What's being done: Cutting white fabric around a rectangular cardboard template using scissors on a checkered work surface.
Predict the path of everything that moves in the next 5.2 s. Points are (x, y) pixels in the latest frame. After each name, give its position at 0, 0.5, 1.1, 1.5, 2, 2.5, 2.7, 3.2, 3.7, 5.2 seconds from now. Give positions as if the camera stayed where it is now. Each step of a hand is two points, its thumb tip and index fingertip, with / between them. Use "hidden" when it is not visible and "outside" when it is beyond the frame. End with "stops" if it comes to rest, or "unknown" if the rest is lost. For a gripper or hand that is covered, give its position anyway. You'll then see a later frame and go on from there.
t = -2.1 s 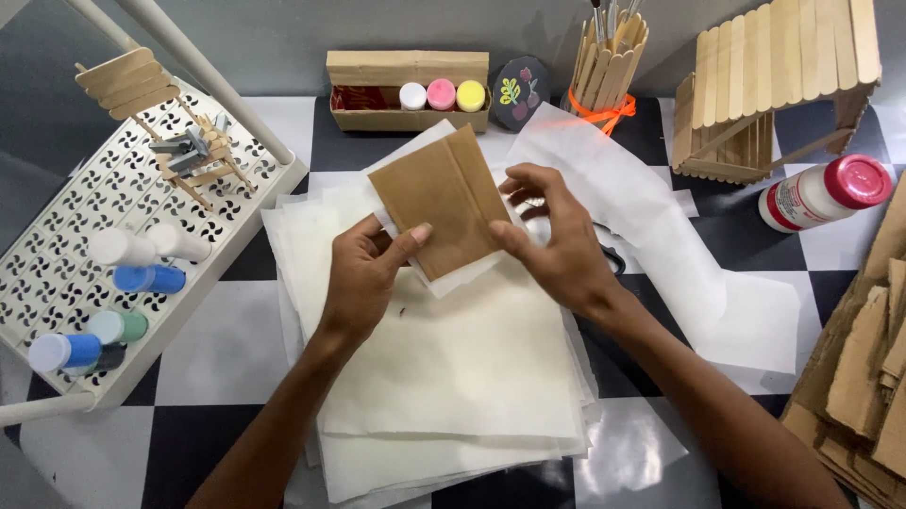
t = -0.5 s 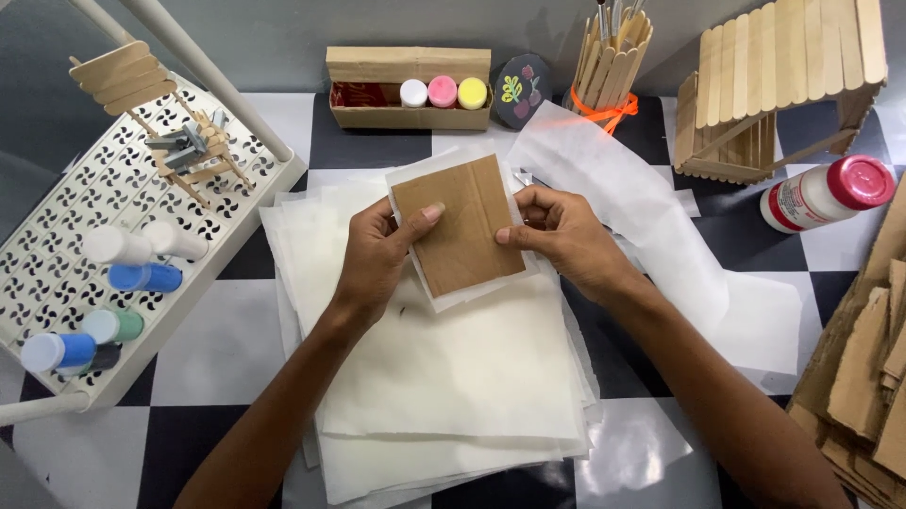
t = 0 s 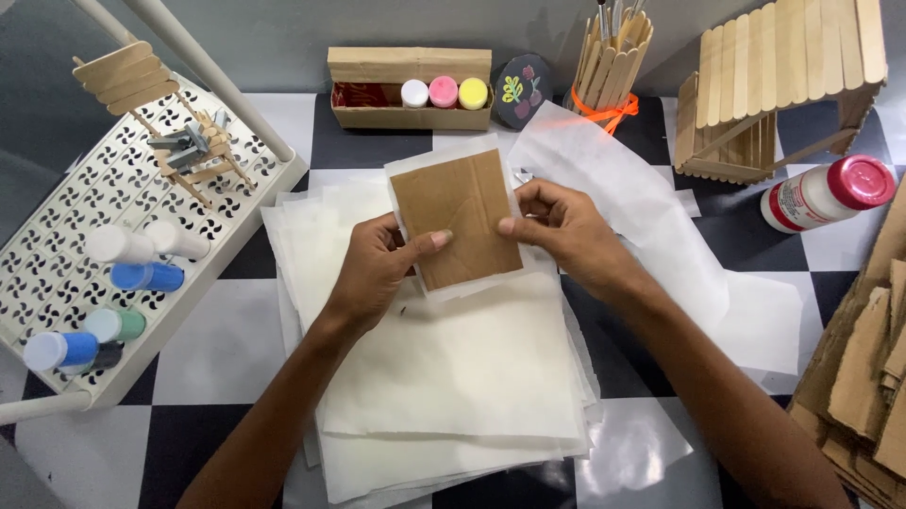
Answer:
brown cardboard rectangle: (456, 221) (436, 199) (479, 234) (482, 222) (477, 223) (478, 221) (476, 221) (475, 222) (440, 196) (407, 186)
small white fabric rectangle: (457, 219) (440, 200) (479, 232) (480, 224) (475, 219) (476, 217) (476, 218) (475, 219) (440, 193) (409, 185)
black-handled scissors: (566, 212) (566, 212) (566, 212) hidden hidden hidden hidden hidden (579, 218) (551, 196)
left hand: (457, 231)/(449, 210) (438, 215)/(426, 197) (455, 208)/(463, 203) (457, 211)/(461, 204) (474, 217)/(462, 192) (473, 214)/(465, 193) (471, 210)/(463, 196) (468, 209)/(461, 205) (427, 184)/(419, 181) (384, 188)/(383, 170)
right hand: (498, 223)/(499, 208) (497, 242)/(504, 183) (540, 225)/(534, 151) (538, 205)/(545, 138) (514, 221)/(536, 145) (517, 214)/(536, 145) (516, 214)/(533, 146) (510, 211)/(529, 147) (600, 248)/(598, 232) (581, 225)/(546, 199)

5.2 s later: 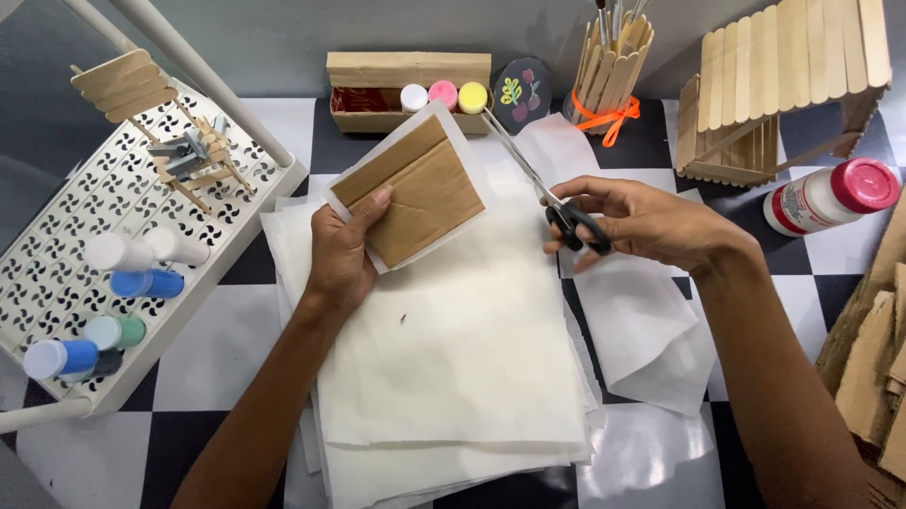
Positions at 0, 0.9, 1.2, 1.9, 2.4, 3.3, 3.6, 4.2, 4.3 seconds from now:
brown cardboard rectangle: (408, 191) (403, 190) (397, 187) (389, 182) (391, 183) (393, 184) (394, 186) (401, 189) (402, 191)
small white fabric rectangle: (409, 189) (406, 187) (400, 184) (392, 178) (393, 180) (394, 181) (395, 183) (402, 187) (404, 188)
black-handled scissors: (552, 201) (515, 225) stops
left hand: (385, 193)/(384, 175) (375, 189)/(367, 172) (368, 189)/(360, 171) (360, 182)/(351, 166) (362, 182)/(353, 165) (362, 184)/(355, 167) (365, 185)/(357, 166) (372, 187)/(364, 171) (373, 187)/(366, 172)
right hand: (582, 230)/(547, 204) (511, 265)/(497, 227) stops

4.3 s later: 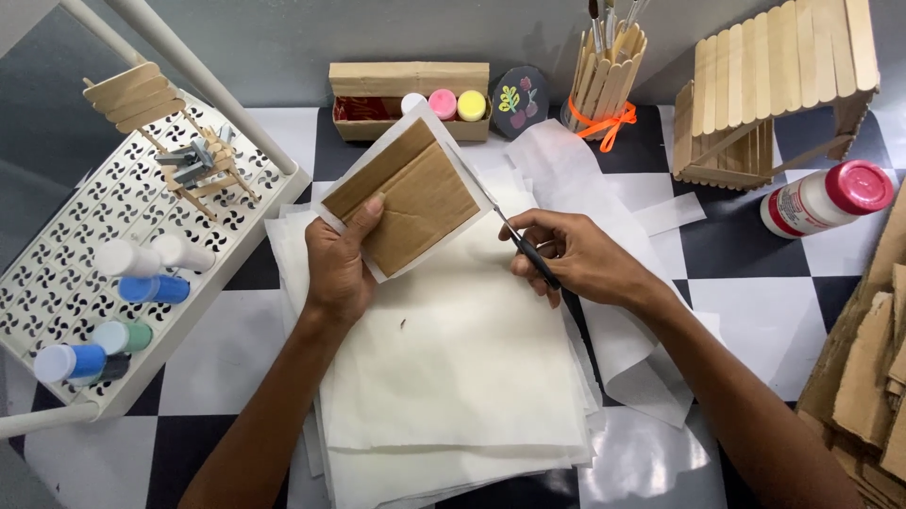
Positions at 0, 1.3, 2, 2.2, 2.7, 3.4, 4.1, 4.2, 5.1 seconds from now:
brown cardboard rectangle: (402, 197) (417, 207) (427, 215) (428, 215) (428, 214) (461, 228) (449, 180) (454, 181) (482, 233)
small white fabric rectangle: (403, 194) (419, 204) (429, 211) (429, 211) (428, 209) (460, 225) (446, 180) (452, 179) (484, 230)
black-handled scissors: (510, 229) (511, 221) (514, 218) (513, 218) (538, 190) (552, 191) (564, 167) (554, 176) (557, 190)
left hand: (373, 193)/(366, 179) (392, 205)/(386, 188) (405, 210)/(401, 195) (406, 211)/(400, 193) (405, 209)/(400, 194) (445, 230)/(449, 216) (430, 185)/(429, 168) (435, 191)/(431, 173) (440, 205)/(455, 201)
right hand: (507, 270)/(496, 237) (509, 266)/(496, 232) (510, 259)/(499, 227) (510, 260)/(499, 227) (517, 232)/(518, 189) (519, 234)/(532, 188) (519, 213)/(546, 169) (511, 222)/(538, 176) (531, 231)/(540, 183)

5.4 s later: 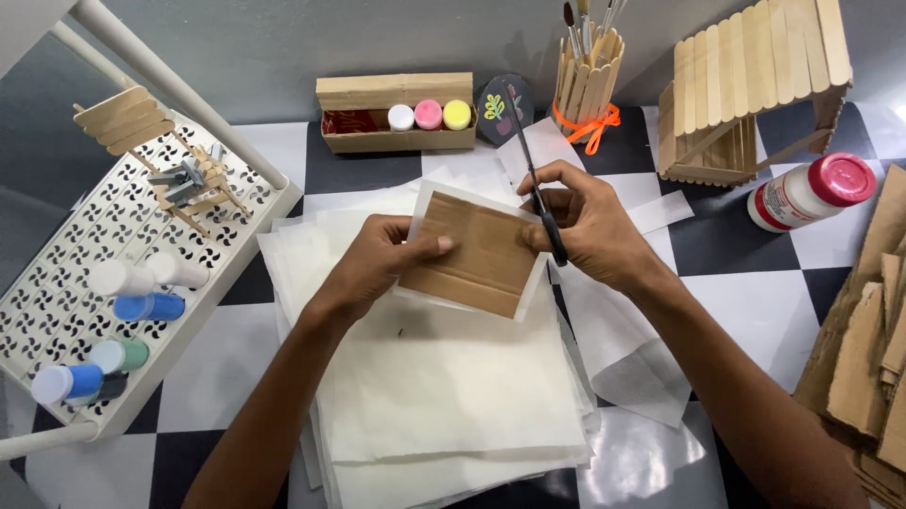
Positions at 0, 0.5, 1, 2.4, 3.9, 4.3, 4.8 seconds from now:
brown cardboard rectangle: (473, 254) (465, 222) (464, 233) (468, 234) (394, 178) stops
small white fabric rectangle: (474, 252) (464, 223) (462, 229) (465, 231) (390, 175) stops
black-handled scissors: (538, 194) (562, 167) (559, 168) (562, 168) (505, 227) stops
left hand: (458, 247)/(459, 243) (442, 216)/(448, 215) (463, 231)/(465, 207) (461, 231)/(462, 213) (378, 178)/(368, 151) stops
right hand: (516, 237)/(521, 192) (521, 213)/(545, 172) (515, 220)/(539, 175) (518, 210)/(543, 171) (488, 267)/(484, 229) (489, 267)/(489, 237) (488, 272)/(488, 237)

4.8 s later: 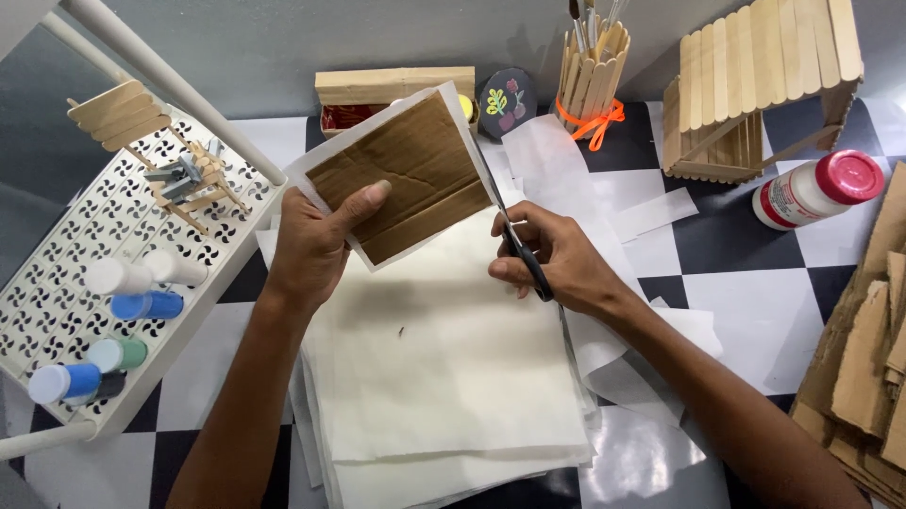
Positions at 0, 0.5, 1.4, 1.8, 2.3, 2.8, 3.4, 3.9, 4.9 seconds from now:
brown cardboard rectangle: (401, 178) (393, 175) (390, 175) (398, 179) (400, 181) (405, 186) (415, 194) stops
small white fabric rectangle: (396, 175) (390, 172) (388, 172) (395, 177) (397, 178) (401, 183) (411, 191) stops
black-handled scissors: (508, 223) (509, 227) (506, 225) (507, 226) (507, 225) (508, 223) (509, 224) (510, 226) (531, 207)
left hand: (383, 178)/(375, 146) (374, 175)/(367, 146) (371, 174)/(361, 146) (383, 178)/(373, 148) (382, 182)/(374, 148) (387, 189)/(378, 150) (401, 195)/(390, 152) (409, 199)/(400, 160) (402, 199)/(393, 159)
right hand: (490, 271)/(490, 236) (491, 274)/(489, 237) (492, 274)/(492, 246) (492, 274)/(492, 244) (491, 273)/(493, 244) (491, 272)/(495, 243) (493, 273)/(496, 244) (492, 274)/(494, 239) (499, 247)/(514, 213)

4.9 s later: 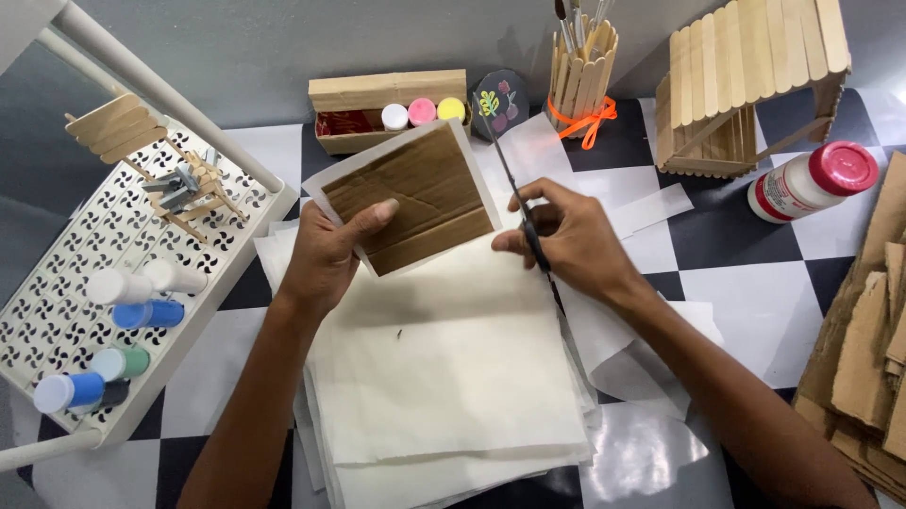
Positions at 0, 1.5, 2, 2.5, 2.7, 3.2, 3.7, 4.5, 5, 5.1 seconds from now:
brown cardboard rectangle: (409, 199) (464, 226) (482, 311) (487, 283) (480, 260) (467, 249) (476, 267) (477, 277) stops
small white fabric rectangle: (405, 197) (460, 224) (479, 256) (481, 266) (476, 255) (469, 254) (474, 267) (474, 279) stops
black-handled scissors: (522, 206) (577, 209) stops
left hand: (394, 202)/(386, 163) (453, 234)/(453, 218) (452, 238)/(464, 209) (461, 246)/(469, 224) (444, 227)/(446, 203) (432, 224)/(430, 206) (444, 235)/(445, 218) (448, 233)/(449, 222) (449, 237)/(447, 231) (448, 239)/(449, 234)
right hand: (493, 247)/(507, 212) (516, 220)/(513, 209) (513, 272)/(504, 273) (514, 245)/(504, 236) (506, 220)/(500, 194) (494, 249)/(491, 220) (504, 222)/(502, 204) (505, 227)/(492, 219) (505, 236)/(494, 228) (504, 236)/(488, 226)

